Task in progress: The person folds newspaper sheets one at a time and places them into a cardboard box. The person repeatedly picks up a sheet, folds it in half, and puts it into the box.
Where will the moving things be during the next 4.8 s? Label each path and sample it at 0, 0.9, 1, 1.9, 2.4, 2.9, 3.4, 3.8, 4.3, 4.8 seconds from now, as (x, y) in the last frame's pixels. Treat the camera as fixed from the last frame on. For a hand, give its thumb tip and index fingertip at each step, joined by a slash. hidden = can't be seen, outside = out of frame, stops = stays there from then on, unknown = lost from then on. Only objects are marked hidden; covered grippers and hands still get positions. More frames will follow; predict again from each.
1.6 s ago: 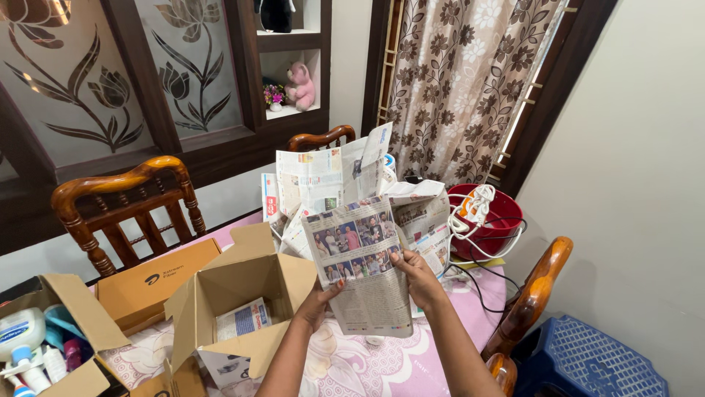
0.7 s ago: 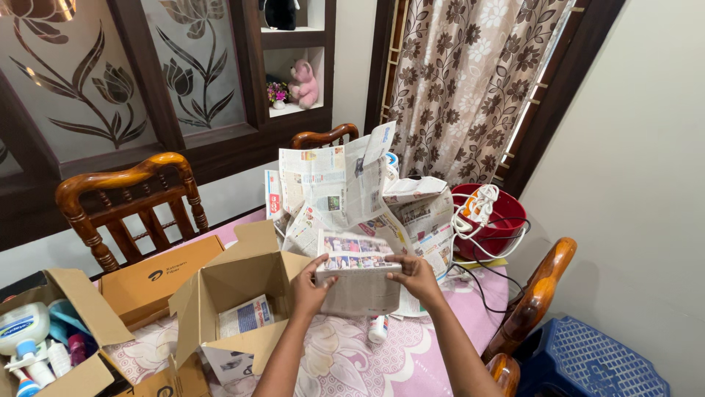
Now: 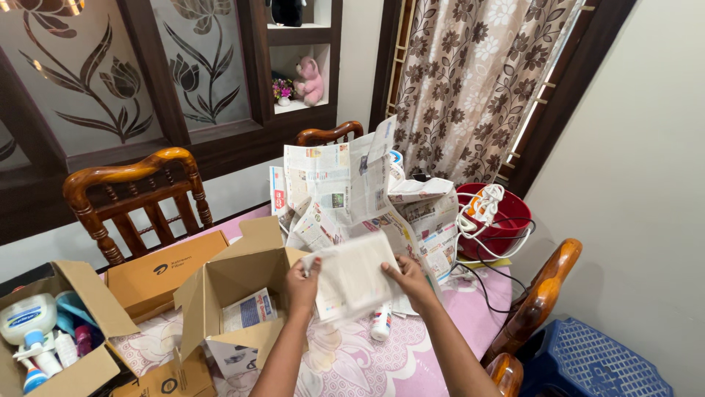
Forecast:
folded newspaper with photo panels: (352, 275) (302, 247) (288, 248) (270, 295) (279, 304) (281, 305) (278, 317) (280, 310) (273, 314) (266, 305)
left hand: (319, 259)/(319, 262) (251, 266)/(237, 258) (232, 276)/(223, 267) (248, 312)/(230, 282) (249, 310)/(231, 279) (247, 308)/(232, 279) (246, 309)/(232, 282) (246, 307)/(233, 280) (246, 310)/(233, 285) (243, 307)/(238, 287)
right hand: (384, 265)/(384, 262) (321, 253)/(328, 236) (308, 254)/(316, 235) (285, 292)/(285, 280) (295, 306)/(298, 302) (298, 304)/(302, 299) (281, 312)/(275, 309) (297, 333)/(289, 336) (283, 314)/(269, 313) (299, 283)/(289, 278)

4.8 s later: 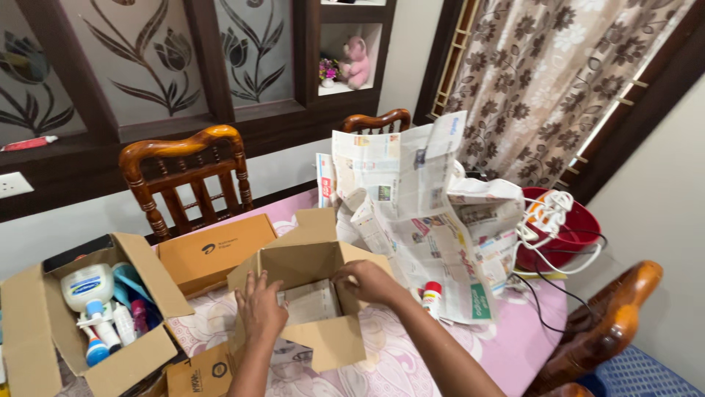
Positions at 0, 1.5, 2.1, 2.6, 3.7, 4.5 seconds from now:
newspaper sheet with teal headline: (415, 215) (410, 220) (400, 214) (411, 210) (424, 220) (420, 227)
left hand: (286, 304)/(281, 282) (372, 292)/(376, 273) (372, 292)/(377, 275) (371, 292)/(377, 276) (377, 294)/(379, 266) (375, 255)/(370, 245)
right hand: (346, 286)/(336, 280) (398, 285)/(401, 265) (403, 265)/(408, 266) (414, 254)/(416, 250) (421, 232)/(419, 227) (445, 247)/(443, 235)

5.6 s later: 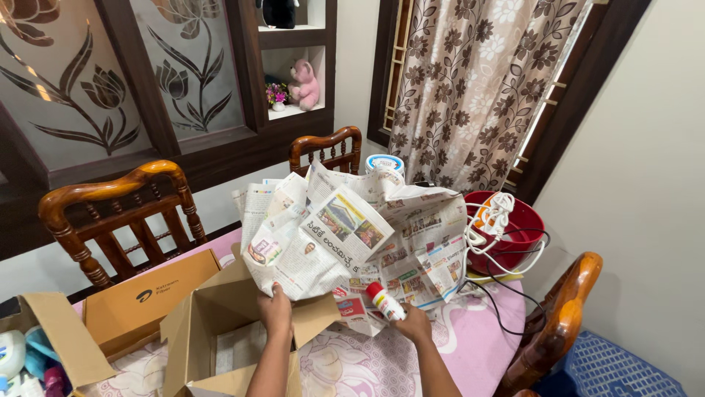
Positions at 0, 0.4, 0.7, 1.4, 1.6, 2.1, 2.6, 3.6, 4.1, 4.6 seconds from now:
newspaper sheet with teal headline: (316, 234) (314, 235) (317, 236) (331, 240) (325, 228) (301, 229) (302, 245) (397, 271) (420, 272) (418, 281)
white bottle with red cap: (388, 304) (379, 306) (385, 321) stops
left hand: (276, 283)/(276, 279) (281, 286)/(281, 286) (278, 284)/(276, 280) (271, 273)/(264, 261) (266, 266)/(260, 249) (239, 257)/(244, 246) (194, 239)/(206, 218) (362, 354)/(359, 319) (373, 319)/(378, 297) (373, 287)/(372, 284)
right hand: (390, 323)/(399, 304) (388, 309)/(389, 289) (379, 283)/(384, 264) (379, 253)/(386, 238) (379, 254)/(394, 232) (400, 239)/(411, 228) (434, 260)/(426, 256) (518, 298)/(504, 300) (539, 298)/(519, 303) (534, 315)/(564, 299)

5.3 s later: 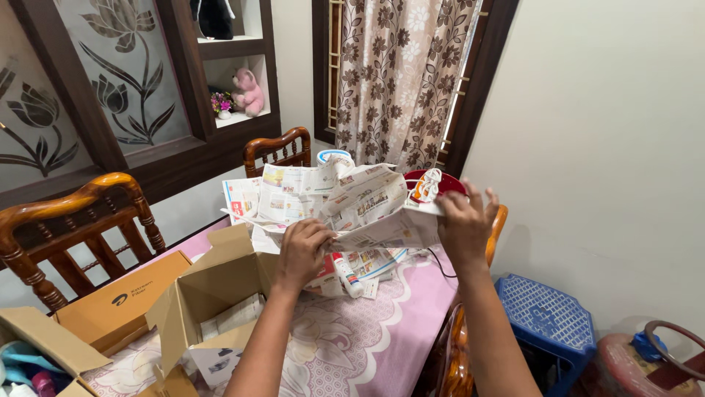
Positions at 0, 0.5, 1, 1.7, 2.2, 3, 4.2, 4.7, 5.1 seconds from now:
newspaper sheet with teal headline: (369, 229) (385, 211) (381, 188) (364, 216) (364, 234) (374, 237) (381, 255) (363, 244) (362, 251)
left hand: (329, 242)/(332, 234) (322, 194)/(319, 198) (288, 189)/(285, 191) (286, 229)/(287, 228) (296, 236)/(299, 235) (300, 234)/(302, 231) (357, 249)/(348, 236) (342, 236)/(336, 240) (331, 234)/(325, 237)
right hand: (446, 210)/(438, 198) (436, 223)/(485, 208) (418, 245)/(414, 237) (435, 224)/(429, 223) (438, 249)/(415, 249) (452, 266)/(432, 254) (336, 286)/(337, 287) (340, 268)/(352, 259) (337, 300)/(354, 281)

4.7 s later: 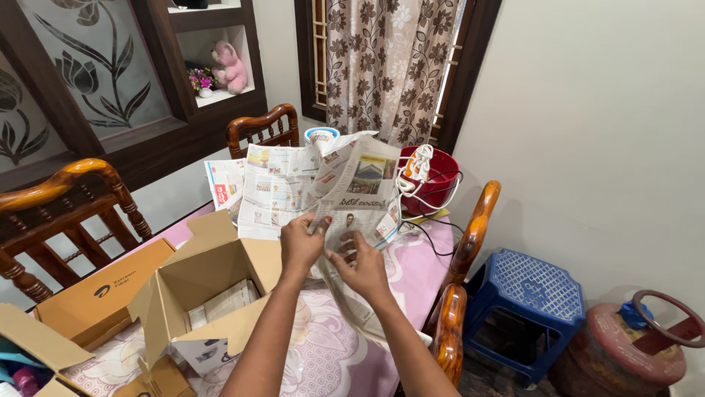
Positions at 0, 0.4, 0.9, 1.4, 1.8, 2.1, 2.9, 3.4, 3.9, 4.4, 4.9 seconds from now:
newspaper sheet with teal headline: (352, 226) (352, 233) (326, 229) (330, 251) (338, 263) (340, 263) (400, 228) (464, 231) (446, 243) (395, 213) (379, 222)
left hand: (330, 218)/(325, 223) (319, 216)/(314, 219) (284, 223)/(283, 229) (274, 236)/(276, 236) (304, 240)/(287, 229) (306, 244)/(290, 225) (320, 249)/(319, 254) (356, 242)/(368, 235) (366, 212)/(361, 193) (318, 208)/(315, 196) (299, 225)/(295, 212)
right hand: (329, 252)/(341, 242) (327, 284)/(345, 264) (316, 287)/(331, 276) (313, 286)/(319, 290) (306, 293)/(314, 295) (302, 305)/(321, 292) (397, 226)/(398, 226) (520, 217)/(519, 212) (527, 215)/(529, 194) (473, 206)/(472, 198) (452, 216)/(449, 204)

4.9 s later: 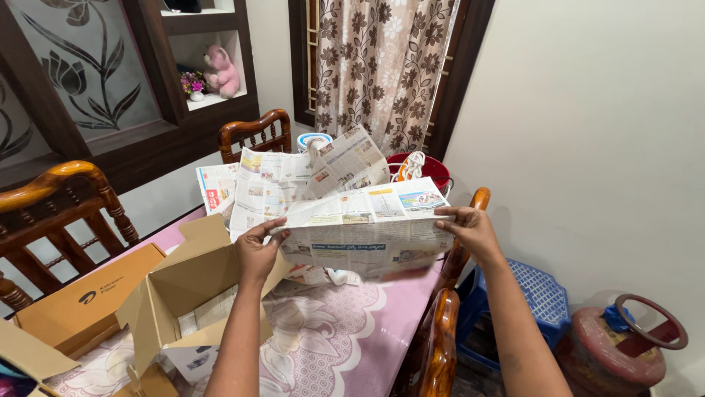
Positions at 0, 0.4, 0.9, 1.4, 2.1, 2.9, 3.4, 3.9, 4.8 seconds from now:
newspaper sheet with teal headline: (367, 229) (362, 236) (360, 247) (368, 251) (320, 265) (319, 289) (332, 268) (349, 267) (288, 258)
left hand: (287, 233)/(283, 219) (282, 238)/(278, 232) (281, 242)/(279, 233) (336, 268)/(322, 232) (284, 241)/(285, 244) (283, 267)/(270, 237) (283, 263)/(277, 254) (322, 276)/(324, 266) (276, 265)/(273, 256)
right hand: (438, 223)/(435, 211) (423, 220)/(424, 205) (418, 236)/(416, 217) (398, 229)/(389, 220) (403, 224)/(401, 225) (373, 259)/(372, 246) (383, 238)/(382, 233) (347, 231)/(354, 205) (304, 241)/(300, 236)

